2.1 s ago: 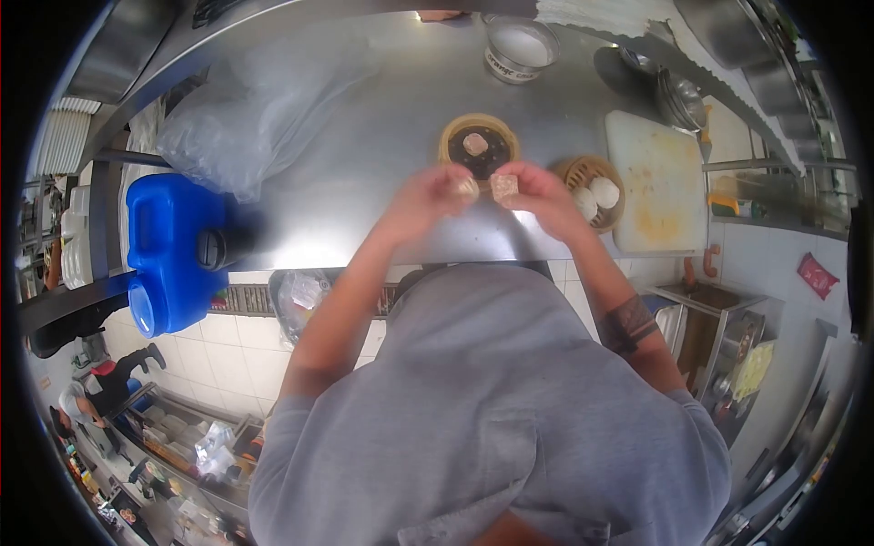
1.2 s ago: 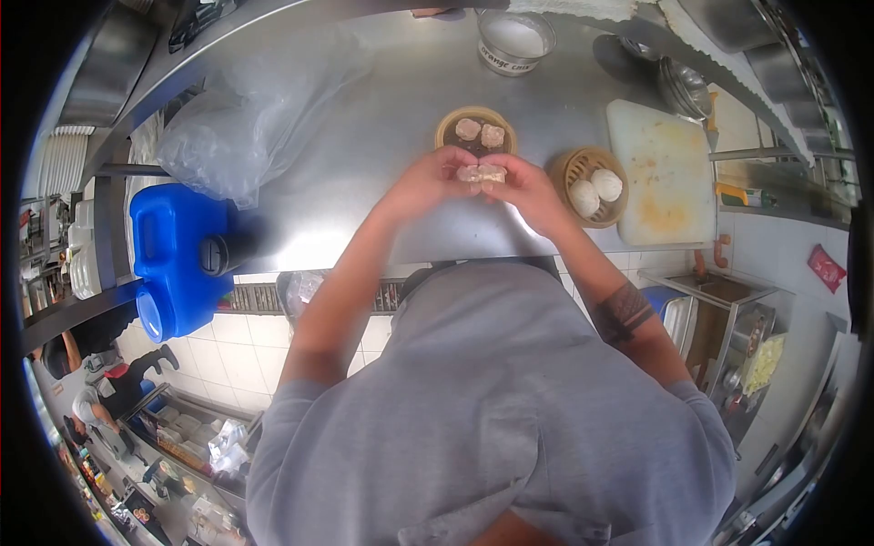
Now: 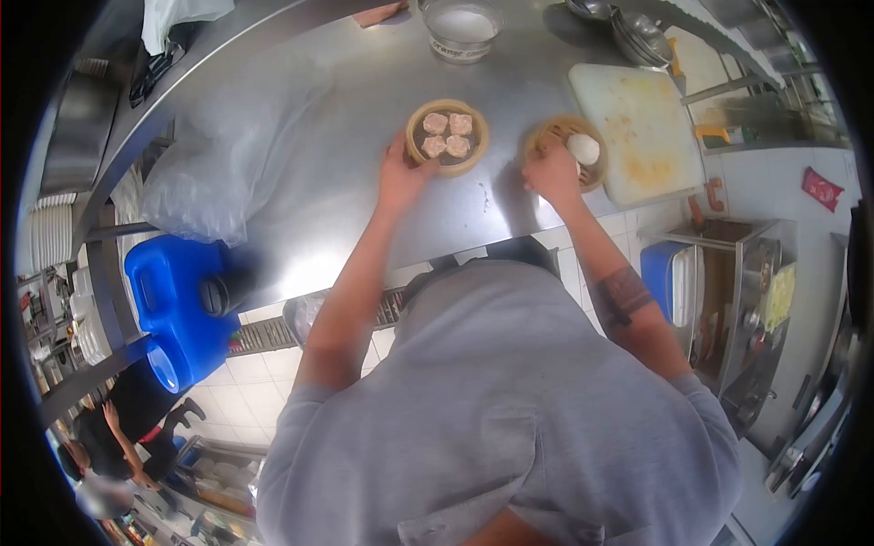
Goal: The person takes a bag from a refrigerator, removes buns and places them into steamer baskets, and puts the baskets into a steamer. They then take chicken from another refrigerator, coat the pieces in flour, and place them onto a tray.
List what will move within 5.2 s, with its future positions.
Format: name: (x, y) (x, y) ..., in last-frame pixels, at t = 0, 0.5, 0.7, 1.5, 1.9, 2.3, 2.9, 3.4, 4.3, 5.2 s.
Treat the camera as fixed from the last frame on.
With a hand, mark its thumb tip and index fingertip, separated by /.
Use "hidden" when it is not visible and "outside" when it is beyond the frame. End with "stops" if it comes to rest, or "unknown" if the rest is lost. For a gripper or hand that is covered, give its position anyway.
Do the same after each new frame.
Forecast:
bamboo steamer basket with dark liner: (447, 136) (452, 175) (461, 196) (695, 286) (745, 229) (776, 171) (759, 76) (746, 47) outside hidden
bamboo steamer basket with two white buns: (567, 154) (521, 130) (525, 140) (741, 256) (773, 224) (792, 177) (767, 67) (757, 45) outside hidden
pink dumpling: (434, 123) (443, 166) (453, 193) (713, 294) (758, 225) (783, 163) (764, 71) (749, 40) outside hidden
pink dumpling: (460, 123) (467, 162) (471, 179) (709, 273) (753, 223) (780, 168) (761, 72) (749, 45) outside hidden
pink dumpling: (433, 146) (443, 189) (457, 212) (683, 297) (738, 238) (772, 179) (759, 84) (747, 52) (732, 0) hidden
pink dumpling: (457, 146) (466, 185) (476, 200) (692, 284) (743, 236) (776, 180) (761, 82) (749, 52) outside hidden
left hand: (435, 158)/(407, 127) (446, 201)/(413, 173) (458, 223)/(416, 205) (664, 304)/(651, 290) (731, 223)/(723, 209) (767, 166)/(759, 156) (755, 74)/(746, 68) (736, 32)/(730, 33) outside unknown
right hand: (531, 152)/(533, 151) (495, 168)/(513, 162) (499, 178)/(512, 162) (703, 269)/(704, 258) (754, 232)/(755, 229) (782, 176)/(783, 182) (762, 76)/(761, 76) (752, 49)/(752, 50) outside unknown

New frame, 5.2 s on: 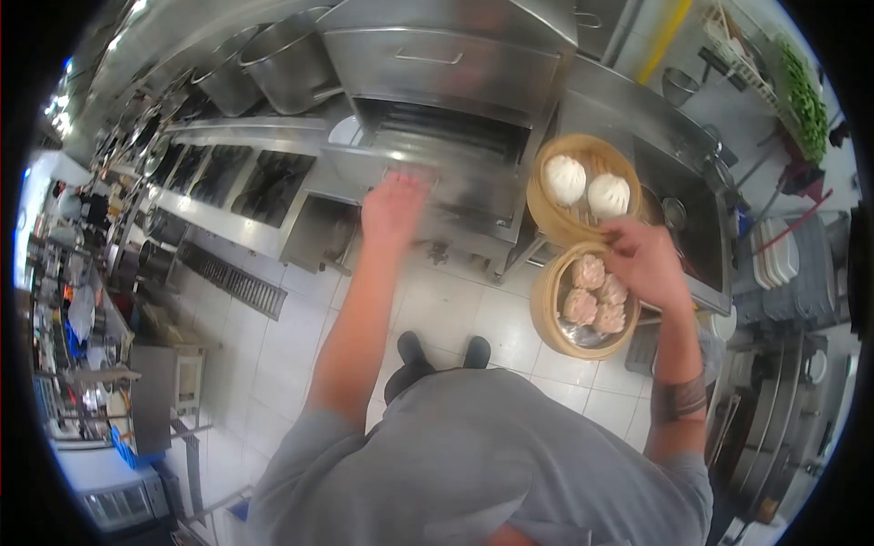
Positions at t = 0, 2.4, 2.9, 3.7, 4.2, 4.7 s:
large clear plastic bag: (85, 309) (85, 309) (85, 309) (85, 309) (87, 302) (82, 290)
small thin utensil: hidden (169, 250) (135, 258) (112, 239) (96, 263) hidden
left hand: (396, 184)/(398, 171) (201, 418)/(205, 422) (200, 346)/(206, 351) (84, 275)/(83, 279) (76, 301)/(76, 306) (90, 268)/(88, 266)
right hand: (606, 260)/(605, 231) (167, 246)/(170, 246) (133, 258)/(137, 259) (111, 237)/(113, 237) (94, 261)/(97, 262) (85, 269)/(84, 267)

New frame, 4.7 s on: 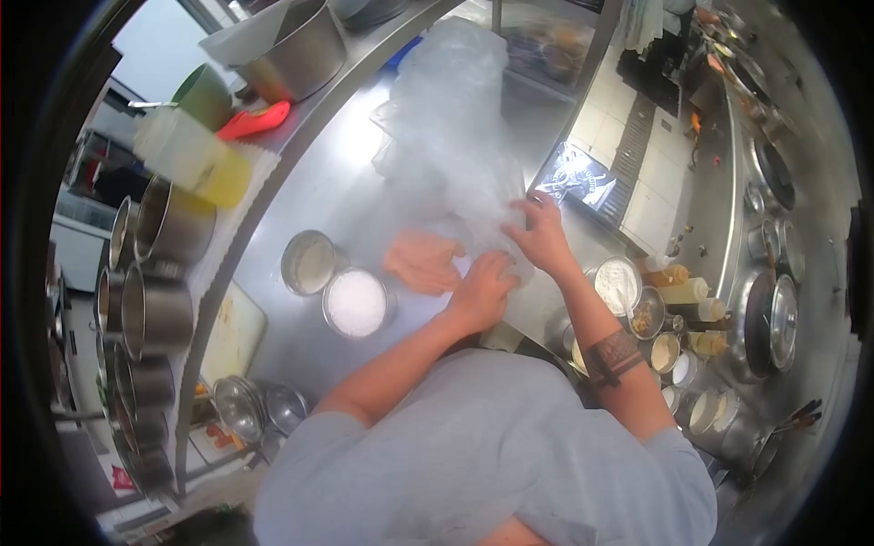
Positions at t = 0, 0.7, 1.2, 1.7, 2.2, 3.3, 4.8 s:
large clear plastic bag: (451, 136) (521, 285) (487, 414) (420, 463) (414, 485) (399, 456) (415, 489)
left hand: (501, 287)/(512, 275) (427, 371)/(441, 359) (429, 489)/(422, 478) outside/(373, 541) outside (356, 538)/(351, 531) outside/(310, 545)
right hand: (512, 212)/(524, 188) (610, 363)/(598, 355) (553, 483)/(568, 487) (502, 478)/(493, 475) (520, 511)/(508, 504) (517, 433)/(503, 423) (568, 484)/(567, 461)

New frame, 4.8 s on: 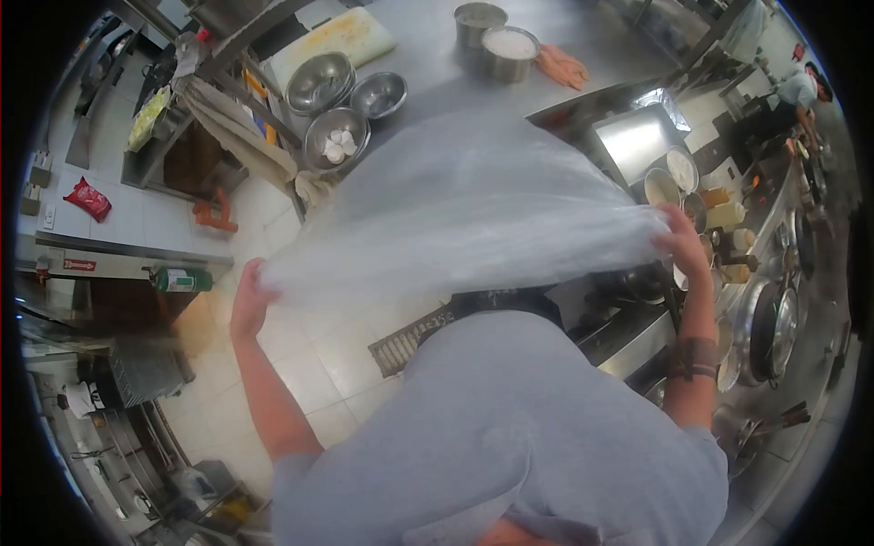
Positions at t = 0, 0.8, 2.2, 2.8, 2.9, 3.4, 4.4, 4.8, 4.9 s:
large clear plastic bag: (464, 225) (462, 249) (461, 254) (463, 220) (465, 224) (505, 236) (641, 8) (614, 36) (616, 35)
left hand: (274, 283)/(270, 259) (274, 268)/(275, 251) (307, 230)/(318, 233) (292, 217)/(290, 195) (311, 214)/(308, 189) (334, 202)/(345, 211) outside (595, 13)/(589, 7) (592, 2)/outside
right hand: (655, 236)/(656, 212) (668, 234)/(663, 220) (591, 266)/(581, 268) (649, 242)/(649, 224) (636, 243)/(635, 229) (668, 234)/(655, 227) (715, 18)/(724, 12) (630, 71)/(630, 74) (639, 78)/(638, 82)

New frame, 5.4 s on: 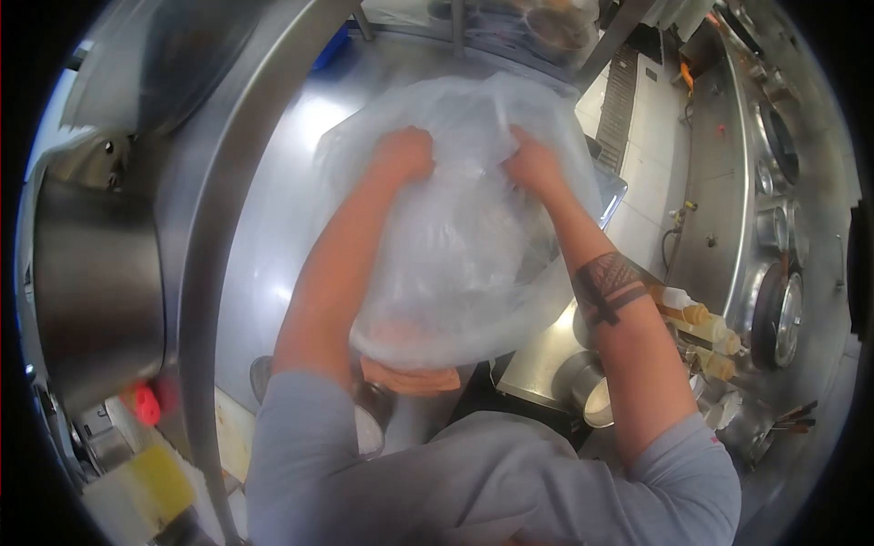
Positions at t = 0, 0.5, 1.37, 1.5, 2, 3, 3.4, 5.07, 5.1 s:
large clear plastic bag: (457, 218) (446, 187) (439, 192) (441, 191) (445, 181) (441, 173) stops
steel pot of white powder: (369, 423) (369, 423) (369, 423) (369, 423) (369, 423) (369, 423) (340, 409) (485, 179) (485, 179)
labelled steel pot with whitish batter: (262, 378) (262, 378) (262, 378) (262, 378) (262, 378) (262, 378) (262, 378) (279, 381) (280, 381)
left hand: (429, 155)/(433, 133) (416, 74)/(411, 60) (389, 126)/(394, 104) (411, 128)/(412, 114) (415, 93)/(412, 68) (434, 425)/(430, 413) (341, 451)/(340, 440) (296, 408)/(295, 402) (292, 406)/(294, 402)
right hand: (506, 153)/(513, 124) (478, 134)/(501, 99) (477, 185)/(499, 138) (468, 161)/(485, 125) (474, 99)/(496, 72) (527, 428)/(532, 391) (524, 503)/(513, 485) (530, 404)/(520, 399) (527, 410)/(517, 404)

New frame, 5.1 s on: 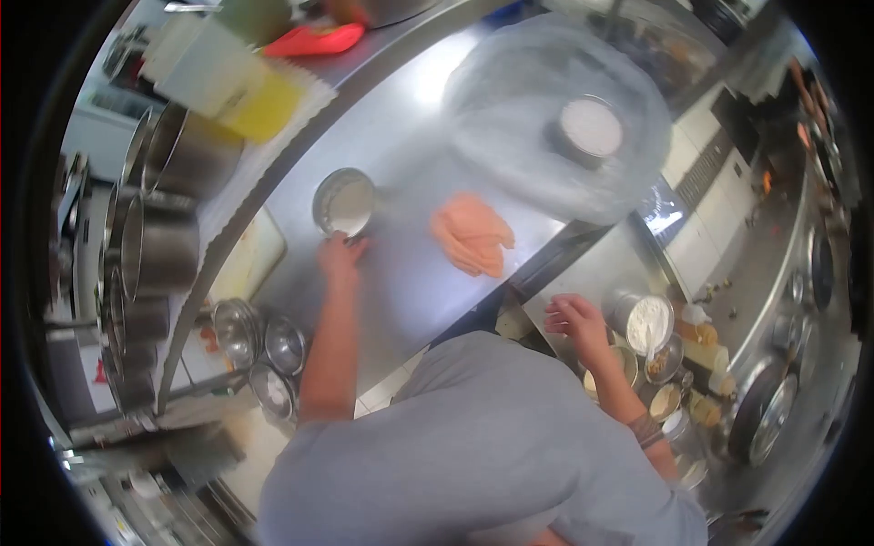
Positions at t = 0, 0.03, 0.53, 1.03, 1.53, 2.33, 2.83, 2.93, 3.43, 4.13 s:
labelled steel pot with whitish batter: (344, 203) (347, 203) (514, 68) (501, 82) (509, 74) stops
steel pot of yellowish batter: (615, 369) (615, 369) (615, 369) (615, 369) (604, 371) (404, 252) (405, 255) (405, 254) (402, 244) (423, 258)
left hand: (348, 228)/(345, 229) (346, 224)/(346, 226) (492, 79)/(493, 85) (492, 89)/(483, 92) (568, 251)/(567, 247) (363, 251)/(361, 246) (372, 222)/(374, 216) (374, 220)/(375, 215) (370, 214)/(375, 208) (403, 228)/(404, 228)
right hand: (564, 298)/(555, 297) (561, 301)/(551, 299) (584, 314)/(579, 308) (589, 393)/(584, 390) (603, 396)/(602, 392) (495, 221)/(501, 217) (377, 220)/(378, 210) (375, 222)/(377, 209) (432, 257)/(442, 250) (445, 266)/(452, 267)

